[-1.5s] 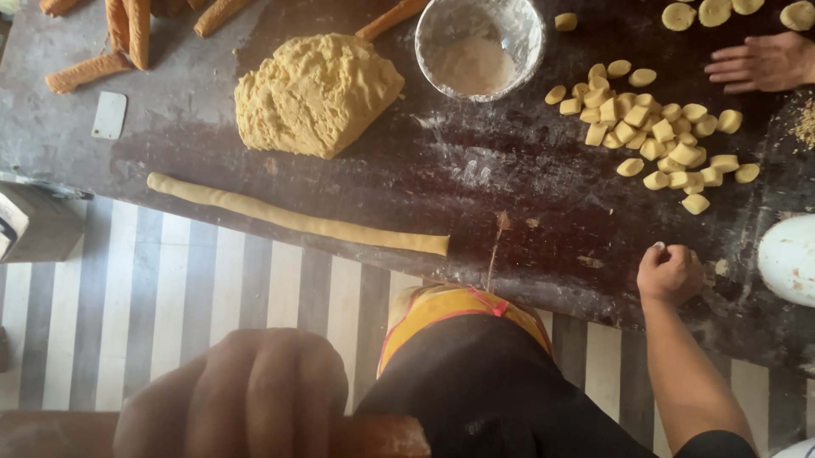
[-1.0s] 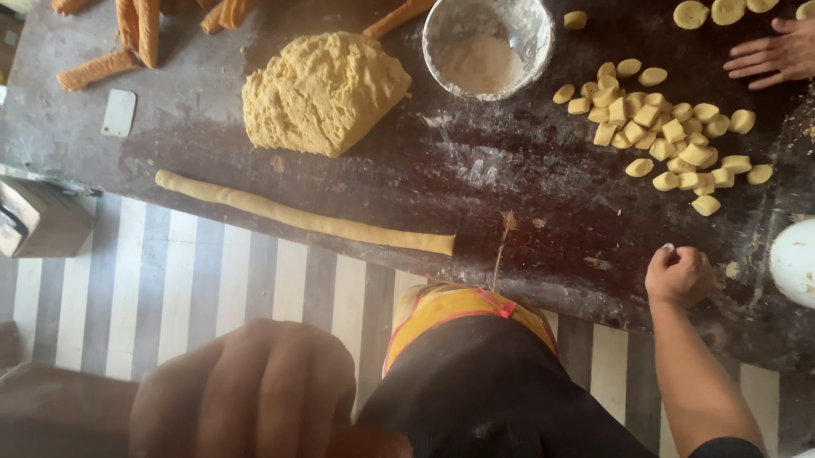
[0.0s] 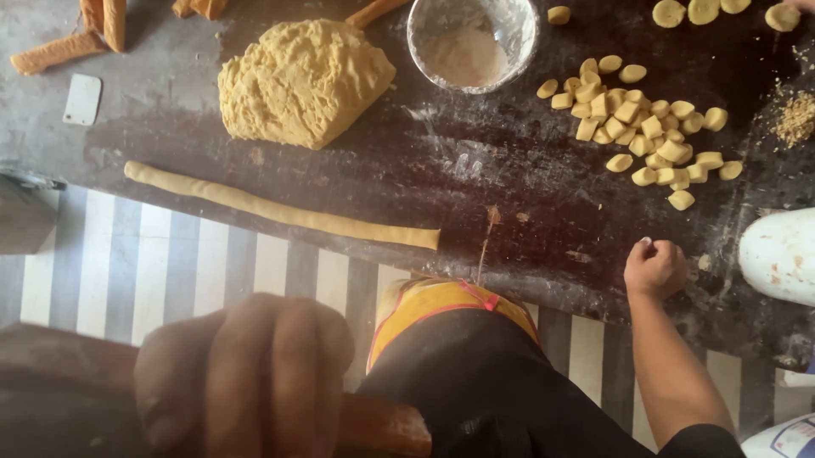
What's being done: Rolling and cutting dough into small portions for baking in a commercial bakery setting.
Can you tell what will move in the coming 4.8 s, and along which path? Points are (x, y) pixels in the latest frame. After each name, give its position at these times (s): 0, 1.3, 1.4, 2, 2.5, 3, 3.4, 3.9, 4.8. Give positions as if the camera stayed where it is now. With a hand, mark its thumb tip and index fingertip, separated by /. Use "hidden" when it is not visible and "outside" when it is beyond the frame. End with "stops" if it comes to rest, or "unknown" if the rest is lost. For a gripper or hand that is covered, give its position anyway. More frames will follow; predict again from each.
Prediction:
metal dough scraper with wooden handle: (166, 401) (352, 213) (346, 219) (412, 220) (425, 214) (402, 228) (395, 216) (397, 214) (393, 241)
handful of cut dough pieces: hidden hidden hidden hidden hidden hidden (428, 222) (487, 213) (613, 194)
left hand: (216, 405)/(213, 403) (337, 225)/(331, 198) (339, 231)/(330, 203) (404, 245)/(397, 198) (425, 239)/(420, 191) (400, 263)/(399, 205) (395, 253)/(388, 197) (398, 247)/(391, 196) (389, 262)/(383, 211)
right hand: (647, 241)/(648, 252) (652, 224)/(657, 234) (648, 223)/(655, 232) (429, 244)/(432, 211) (429, 228)/(428, 215) (412, 232)/(420, 218) (420, 229)/(426, 223) (406, 223)/(414, 213) (667, 181)/(625, 167)

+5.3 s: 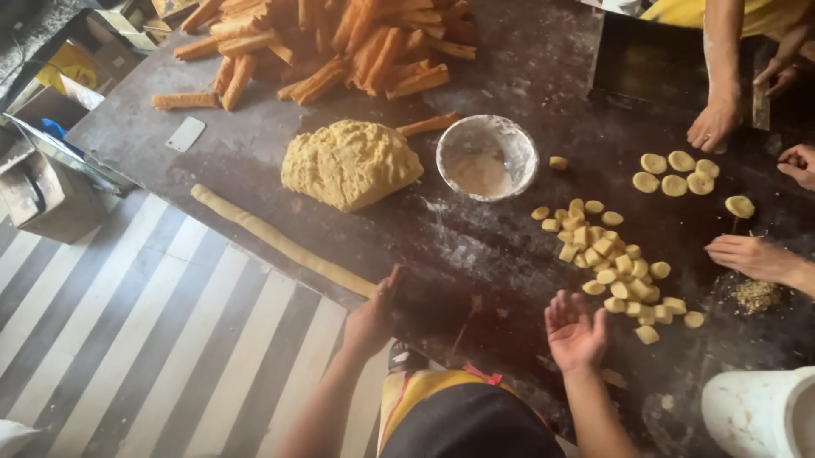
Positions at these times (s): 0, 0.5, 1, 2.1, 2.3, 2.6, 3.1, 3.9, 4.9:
metal dough scraper with wooden handle: (395, 295) (410, 284) (389, 248) (382, 247) (382, 240) (366, 248) (377, 237) (379, 244) (366, 234)
handful of cut dough pieces: hidden hidden hidden hidden hidden (415, 265) (487, 256) (611, 241) hidden
left hand: (390, 314)/(395, 273) (399, 301)/(414, 265) (379, 275)/(394, 233) (373, 275)/(384, 227) (378, 266)/(381, 219) (355, 279)/(371, 228) (378, 264)/(378, 215) (378, 260)/(386, 232) (354, 265)/(371, 217)
right hand: (606, 310)/(578, 298) (478, 286)/(469, 281) (403, 283)/(411, 256) (388, 263)/(395, 256) (393, 263)/(402, 261) (407, 260)/(403, 264) (380, 264)/(389, 263) (616, 256)/(615, 248) (380, 261)/(380, 241)

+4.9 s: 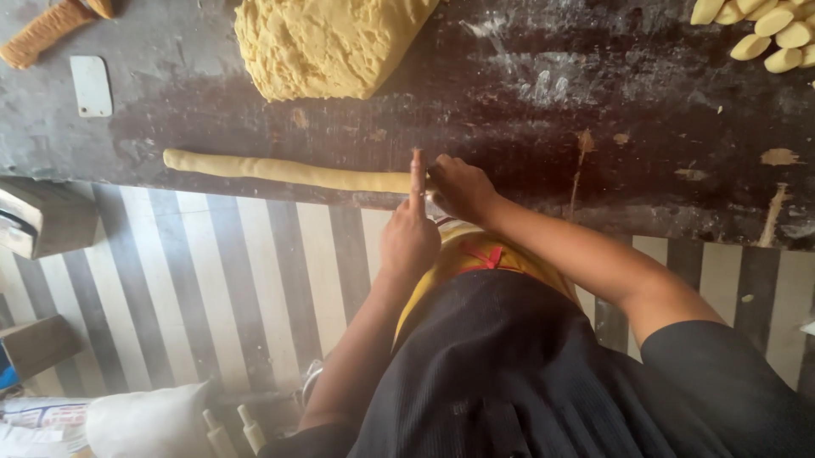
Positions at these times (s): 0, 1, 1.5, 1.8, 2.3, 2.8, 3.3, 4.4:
metal dough scraper with wooden handle: (418, 181) (409, 165) (386, 193) (392, 169) (410, 175) (403, 179) (383, 185) (367, 172)
handful of cut dough pieces: hidden hidden (423, 190) (429, 184) (699, 101) hidden hidden hidden
left hand: (421, 222)/(414, 157) (417, 200)/(399, 145) (392, 228)/(380, 167) (421, 202)/(386, 143) (412, 208)/(407, 153) (400, 206)/(380, 164) (385, 226)/(379, 159) (371, 207)/(350, 148)
right hand: (437, 192)/(427, 170) (422, 197)/(429, 187) (408, 193)/(414, 177) (415, 198)/(424, 187) (725, 93)/(701, 86) (497, 150)/(497, 135) (405, 192)/(394, 164) (392, 190)/(394, 176)

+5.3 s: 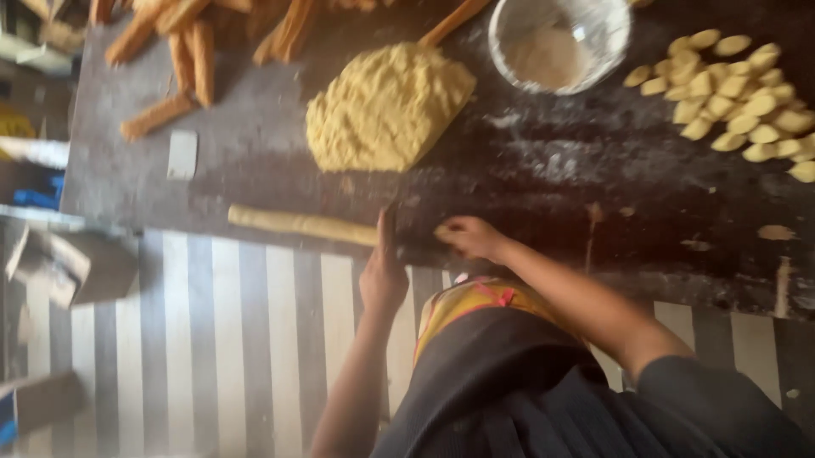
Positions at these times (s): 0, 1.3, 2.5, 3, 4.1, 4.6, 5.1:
metal dough scraper with wooden handle: (387, 232) (406, 236) (361, 223) (373, 201) (350, 245) (356, 245) (362, 245)
handful of cut dough pieces: hidden hidden (415, 217) hidden (496, 250) (663, 173) hidden
left hand: (394, 260)/(382, 213) (399, 264)/(397, 232) (365, 256)/(355, 202) (377, 224)/(363, 179) (364, 270)/(346, 228) unknown
right hand: (444, 233)/(442, 234) (482, 218)/(479, 209) (405, 219)/(406, 213) (389, 222)/(395, 221) (504, 232)/(481, 235) (694, 183)/(679, 168) (507, 216)/(509, 204)

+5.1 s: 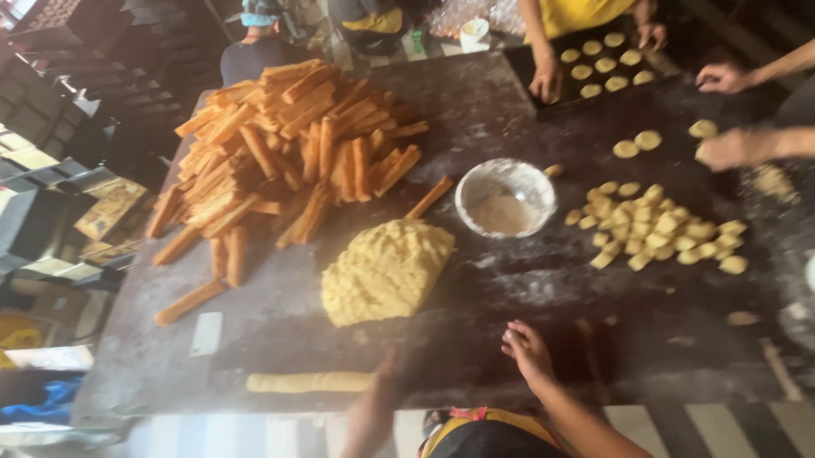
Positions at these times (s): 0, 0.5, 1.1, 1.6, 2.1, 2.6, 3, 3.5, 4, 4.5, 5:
metal dough scraper with wooden handle: (386, 371) (358, 363) (372, 361) (344, 359) (350, 361) (327, 353) (337, 358) (328, 374) (340, 385) (368, 386) (365, 378)
handful of cut dough pieces: hidden hidden hidden (401, 363) (399, 356) (397, 349) (424, 357) (457, 367) (612, 305) hidden hidden
left hand: (401, 440)/(400, 403) (367, 381)/(357, 360) (379, 398)/(373, 345) (354, 398)/(347, 343) (359, 403)/(354, 346) (341, 391)/(330, 337) (354, 387)/(340, 340) (350, 398)/(328, 354) (353, 405)/(338, 364) (364, 400)/(361, 376) (363, 396)/(368, 372)
right hand: (511, 333)/(510, 323) (412, 384)/(413, 354) (385, 369)/(378, 351) (393, 372)/(391, 360) (374, 380)/(366, 354) (397, 340)/(386, 346) (337, 372)/(351, 358) (455, 352)/(437, 361) (656, 299)/(637, 296) (538, 347)/(536, 341) (478, 330)/(479, 328)

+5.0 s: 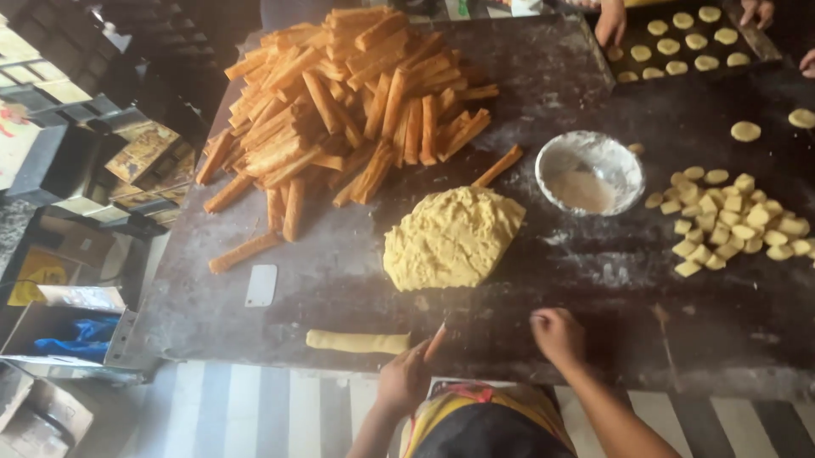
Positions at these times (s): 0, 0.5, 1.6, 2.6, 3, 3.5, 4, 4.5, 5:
metal dough scraper with wooden handle: (433, 346) (289, 333) (261, 294) (261, 294) (261, 294) (261, 294) (261, 294) (273, 297) (272, 290)
rolled dough rope: (359, 342) (354, 338) (369, 332) (500, 343) (494, 310) (501, 327) (513, 327) (523, 336) (529, 321)
left hand: (422, 363)/(428, 340) (307, 350)/(294, 320) (352, 350)/(350, 309) (494, 359)/(503, 335) (508, 290)/(495, 261) (505, 353)/(498, 317) (476, 326)/(471, 305) (331, 318)/(300, 291) (286, 314)/(289, 300)
right hand: (537, 316)/(537, 314) (393, 359)/(391, 313) (394, 349)/(394, 322) (514, 371)/(523, 342) (506, 293)/(522, 261) (532, 355)/(527, 323) (554, 329)/(555, 304) (509, 346)/(519, 317) (522, 336)/(531, 309)

